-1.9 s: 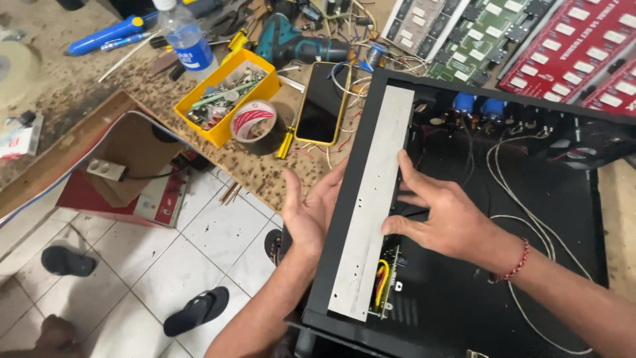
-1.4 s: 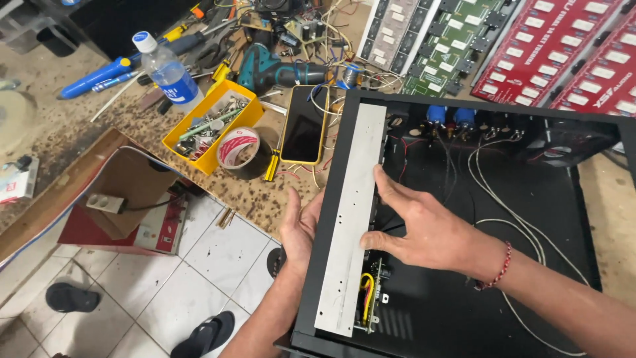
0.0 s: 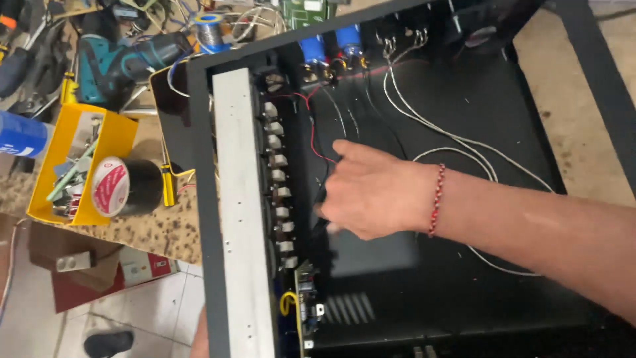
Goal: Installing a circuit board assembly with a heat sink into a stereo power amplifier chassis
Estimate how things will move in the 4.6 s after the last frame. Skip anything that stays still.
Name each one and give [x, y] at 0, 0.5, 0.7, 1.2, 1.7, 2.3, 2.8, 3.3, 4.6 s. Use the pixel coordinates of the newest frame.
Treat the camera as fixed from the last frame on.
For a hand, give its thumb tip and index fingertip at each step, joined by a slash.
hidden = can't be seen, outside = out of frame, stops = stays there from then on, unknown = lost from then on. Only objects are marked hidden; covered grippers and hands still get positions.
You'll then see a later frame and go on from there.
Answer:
aluminium heat sink with circuit board: [248, 239] [248, 239] [249, 244] [244, 251] [235, 269] [214, 261] [212, 257] [210, 250] [216, 265]
left hand: [246, 229]/[246, 206] [253, 191]/[178, 133] [276, 183]/[236, 110] [262, 159]/[256, 98] [163, 127]/[118, 68] [214, 197]/[217, 165] [198, 202]/[212, 172] [201, 198]/[216, 174] [198, 248]/[218, 200]
right hand: [337, 225]/[356, 211] [366, 245]/[355, 235] [345, 234]/[332, 225] [368, 187]/[372, 175] [291, 222]/[282, 183] [241, 254]/[201, 193] [209, 165]/[188, 117] [206, 158]/[185, 111] [266, 190]/[213, 154]

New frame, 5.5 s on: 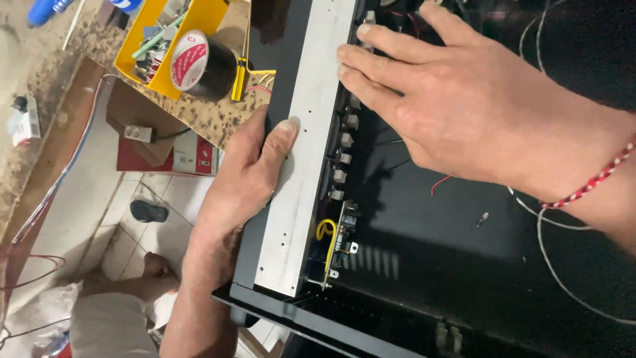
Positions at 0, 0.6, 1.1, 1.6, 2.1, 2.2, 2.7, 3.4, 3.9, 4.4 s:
aluminium heat sink with circuit board: [318, 114] [326, 115] [295, 146] [282, 157] [265, 152] [258, 155] [244, 153] [239, 152] [242, 151] [269, 132]
left hand: [291, 120]/[302, 95] [300, 121]/[308, 118] [285, 120]/[281, 94] [278, 174]/[301, 149] [269, 172]/[279, 142] [259, 174]/[280, 163] [257, 218]/[232, 215] [244, 220]/[260, 193] [261, 214]/[249, 220] [232, 170]/[265, 172]
right hand: [390, 114]/[345, 70] [397, 107]/[352, 69] [401, 118]/[334, 72] [383, 133]/[297, 99] [341, 160]/[264, 143] [337, 162]/[266, 142] [359, 168]/[268, 139] [337, 237]/[256, 207] [328, 233]/[247, 207] [311, 223]/[256, 200]

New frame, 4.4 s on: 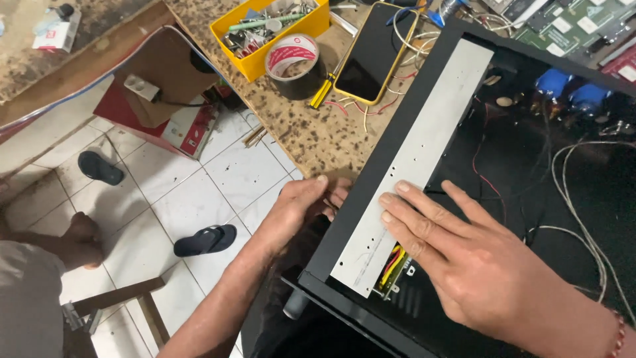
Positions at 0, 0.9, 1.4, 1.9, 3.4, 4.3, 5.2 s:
aluminium heat sink with circuit board: [414, 167] [477, 227] [431, 203] [403, 189] [412, 188] [415, 199] [418, 192]
left hand: [326, 178]/[347, 191] [324, 253]/[351, 248] [325, 239]/[320, 236] [313, 176]/[361, 166] [297, 160]/[381, 175] [405, 181]/[390, 144] [419, 209]/[397, 141]
right hand: [426, 254]/[383, 218] [550, 257]/[560, 270] [515, 187]/[507, 180] [443, 151]/[407, 176] [437, 175]/[418, 164] [423, 208]/[408, 184] [409, 252]/[430, 183]

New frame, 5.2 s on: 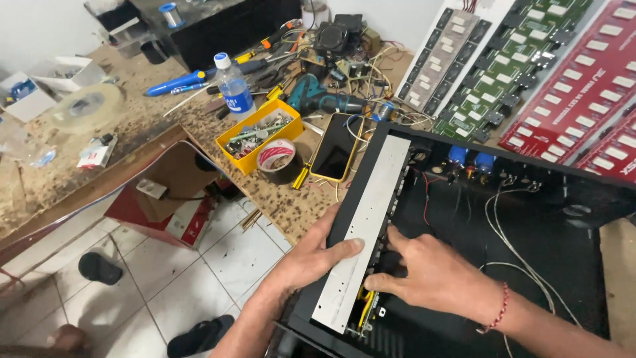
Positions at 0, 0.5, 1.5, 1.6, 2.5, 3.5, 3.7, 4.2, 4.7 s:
left hand: [361, 240]/[348, 199] [352, 238]/[353, 219] [348, 232]/[350, 216] [348, 231]/[349, 215] [344, 223]/[355, 212] [350, 231]/[359, 224] [350, 230]/[357, 224] [351, 229]/[359, 220] [351, 234]/[361, 220]
right hand: [366, 279]/[378, 227] [412, 234]/[412, 207] [387, 291]/[352, 263] [385, 289]/[352, 262] [360, 349]/[330, 283] [355, 338]/[334, 283] [357, 328]/[337, 286] [379, 281]/[358, 254] [383, 269]/[357, 250]

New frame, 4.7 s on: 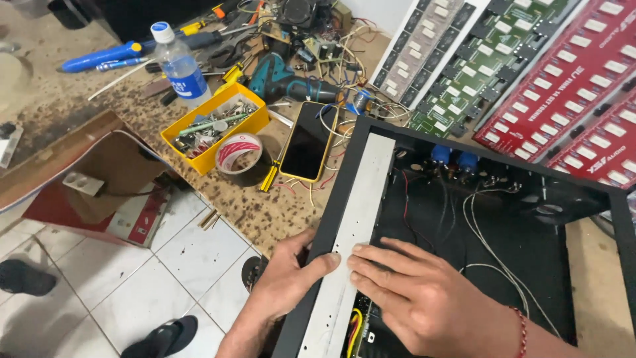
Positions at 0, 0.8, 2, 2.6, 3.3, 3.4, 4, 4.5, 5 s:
aluminium heat sink with circuit board: [351, 249] [353, 248] [386, 256] [430, 259] [427, 261] [433, 260] [458, 268] [448, 257] [451, 268]
left hand: [337, 257]/[346, 235] [294, 267]/[319, 252] [294, 237]/[372, 252] [273, 236]/[347, 256] [264, 249]/[334, 263] [262, 251]/[332, 263] [385, 237]/[421, 178] [389, 209]/[437, 199] [420, 224]/[435, 214]
right hand: [378, 301]/[348, 280] [359, 306]/[351, 280] [399, 276]/[421, 220] [448, 273]/[451, 222] [437, 269]/[432, 215] [454, 274]/[436, 217] [495, 278]/[462, 221] [537, 332]/[531, 280] outside/[525, 328]

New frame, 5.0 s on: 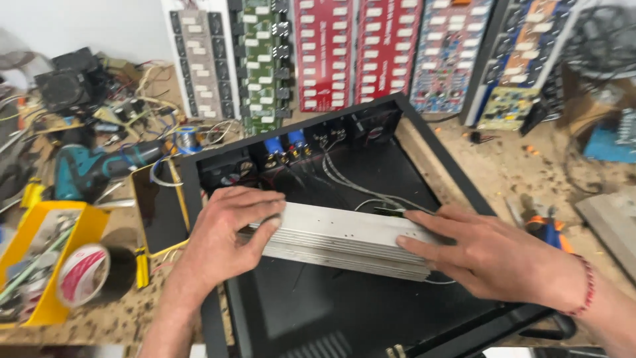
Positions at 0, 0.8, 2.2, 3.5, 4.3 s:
aluminium heat sink with circuit board: [326, 237] [319, 251] [284, 270] [252, 285] [233, 286]
left hand: [279, 222]/[287, 204] [270, 237]/[286, 199] [171, 280]/[247, 240] [120, 316]/[229, 247] [124, 329]/[208, 267]
right hand: [437, 265]/[398, 240] [400, 323]/[379, 285] [353, 312]/[312, 314] outside/[275, 343] [288, 316]/[249, 336]

